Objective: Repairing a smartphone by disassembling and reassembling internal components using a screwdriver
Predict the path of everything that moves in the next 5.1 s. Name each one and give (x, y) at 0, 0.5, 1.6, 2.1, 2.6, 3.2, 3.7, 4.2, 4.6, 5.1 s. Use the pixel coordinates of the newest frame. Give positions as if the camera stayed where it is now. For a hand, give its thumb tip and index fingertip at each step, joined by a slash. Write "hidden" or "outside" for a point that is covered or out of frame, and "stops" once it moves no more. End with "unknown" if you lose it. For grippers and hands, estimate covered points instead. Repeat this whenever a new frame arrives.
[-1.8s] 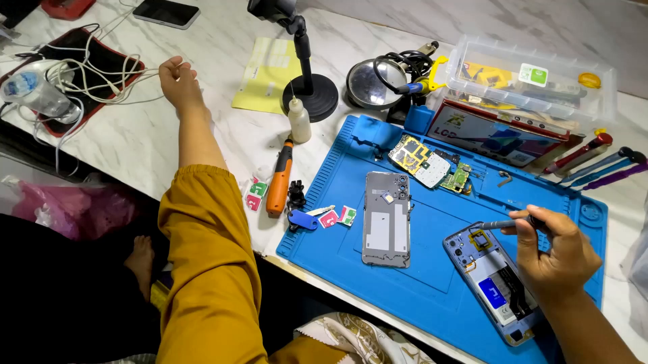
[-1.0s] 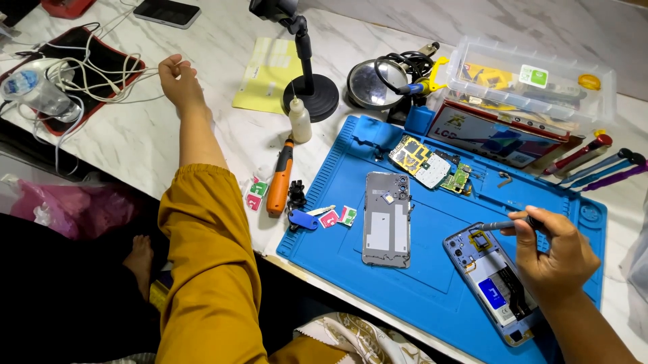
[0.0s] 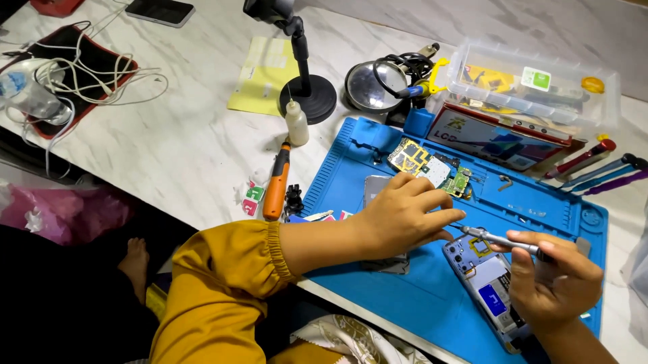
silver precision screwdriver with black cap: (503, 242) (505, 233) (543, 219) (532, 222) (525, 227) (417, 181) (431, 189) (422, 192) (409, 199) (464, 251)
left hand: (454, 238)/(459, 215) (450, 238)/(448, 227) (420, 170)/(411, 170) (407, 202)/(408, 204) (408, 184)/(414, 183) (401, 192)/(402, 189) (399, 196)/(406, 191) (399, 197)/(406, 191) (400, 215)/(403, 192) (401, 215)/(406, 192)
right hand: (517, 251)/(541, 241) (531, 239)/(560, 236) (564, 212)/(595, 207) (546, 216)/(576, 210) (528, 238)/(495, 226) (415, 197)/(418, 202) (422, 216)/(429, 219) (412, 220)/(418, 217) (410, 224)/(416, 224) (447, 277)/(441, 275)

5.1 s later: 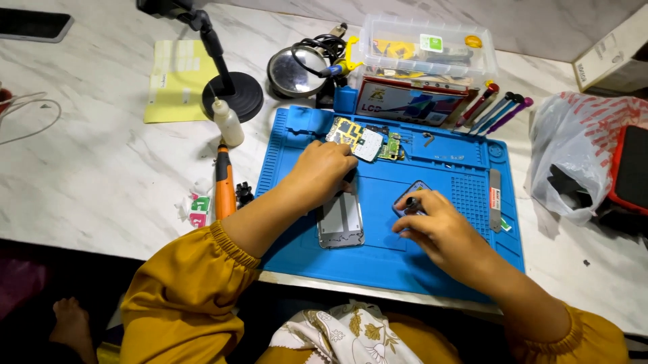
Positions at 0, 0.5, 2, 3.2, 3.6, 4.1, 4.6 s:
silver precision screwdriver with black cap: (411, 205) (562, 212) (466, 143) (490, 136) (483, 137) stops
left hand: (351, 191)/(350, 169) (348, 179)/(343, 168) (345, 167)/(349, 158) stops
right hand: (403, 232)/(398, 232) (537, 222)/(533, 216) (477, 158)/(453, 153) (475, 145)/(481, 144) (487, 146)/(471, 142) (474, 145)/(474, 143) (478, 144)/(471, 143)

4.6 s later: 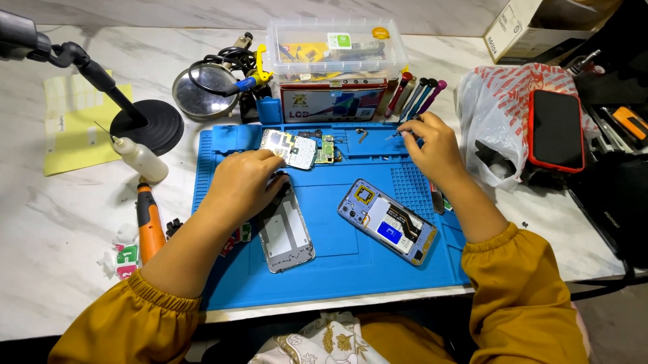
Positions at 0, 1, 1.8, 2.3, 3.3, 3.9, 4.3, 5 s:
silver precision screwdriver with black cap: (407, 127) (430, 135) (392, 184) (366, 176) (360, 182) stops
left hand: (279, 180)/(281, 169) (227, 112)/(228, 120) (345, 193)/(350, 181) (335, 204)/(333, 194) (347, 198)/(348, 194) (343, 202)/(344, 195) (352, 199)/(360, 193) (360, 199)/(365, 187)
right hand: (407, 133)/(400, 133) (446, 156)/(418, 151) (380, 193)/(408, 168) (354, 186)/(379, 161) (349, 190)/(368, 168) (350, 191)/(363, 174) (349, 195)/(351, 178) (355, 195)/(361, 183)

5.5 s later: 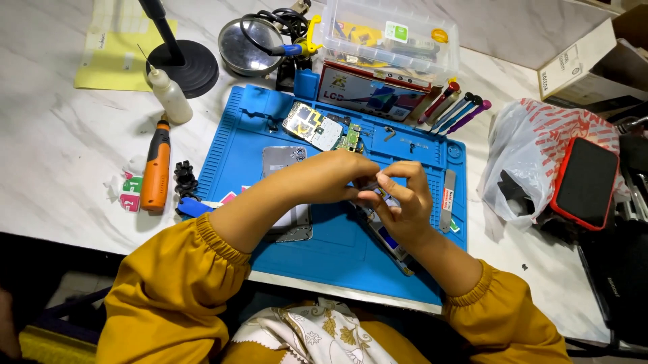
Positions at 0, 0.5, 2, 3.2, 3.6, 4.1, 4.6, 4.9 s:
silver precision screwdriver with black cap: (375, 183) (374, 176) (373, 172) (383, 179) (380, 183) (378, 186) (370, 192) (370, 196)
left hand: (363, 199)/(372, 190) (347, 185)/(353, 176) (342, 183)/(345, 176) (352, 192)/(353, 190) (357, 184)/(353, 188) (344, 172)/(348, 170) (340, 168)/(342, 165) (341, 167)/(343, 163)
right hand: (362, 194)/(378, 176) (365, 182)/(381, 166) (370, 179)/(385, 157) (369, 186)/(400, 158) (366, 191)/(388, 165) (364, 193)/(383, 173) (366, 194)/(368, 177) (358, 207)/(371, 187)

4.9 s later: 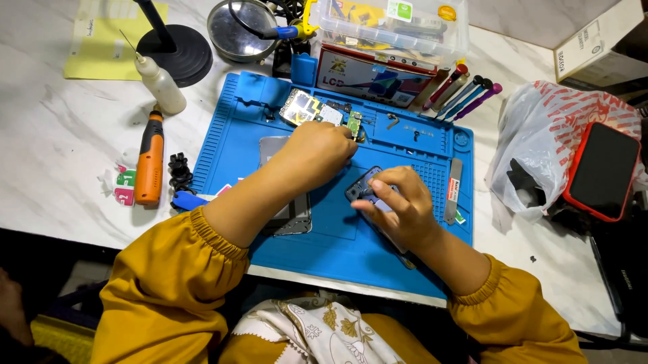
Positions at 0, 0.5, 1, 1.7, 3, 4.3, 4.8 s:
silver precision screwdriver with black cap: (371, 190) (376, 174) (382, 177) (388, 167) (388, 171) (394, 170) (381, 171)
left hand: (342, 159)/(343, 155) (340, 159)/(345, 154) (340, 159)/(347, 153) (379, 154)/(367, 150) (348, 231)/(396, 212) (347, 172)/(345, 171) (346, 180)/(341, 176)
right hand: (359, 201)/(371, 182) (369, 182)/(383, 160) (375, 184)/(398, 167) (381, 173)/(401, 151) (400, 159)/(380, 170) (385, 177)/(421, 152) (371, 179)/(398, 151)

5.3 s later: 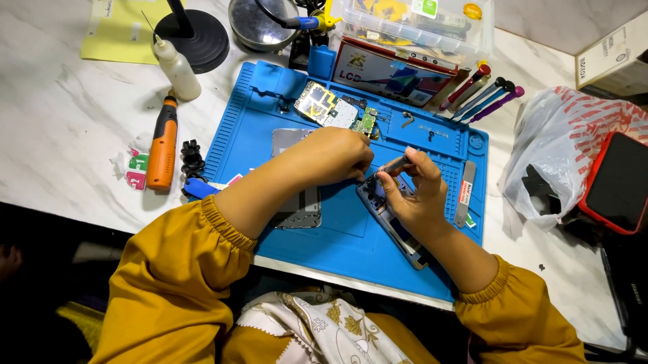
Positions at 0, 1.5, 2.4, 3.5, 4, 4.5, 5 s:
silver precision screwdriver with black cap: (392, 167) (398, 161) (415, 146) stops
left hand: (360, 176)/(355, 172) (363, 178)/(359, 175) (364, 182)/(362, 179) (362, 182)/(360, 178) (309, 159)/(309, 160) (342, 138)/(346, 136) (367, 160)/(372, 156)
right hand: (381, 176)/(410, 149) (388, 170)/(421, 140) (404, 152)/(435, 127) (406, 153)/(432, 132) (415, 149)/(438, 128) (410, 149)/(435, 131) (399, 155)/(432, 132)

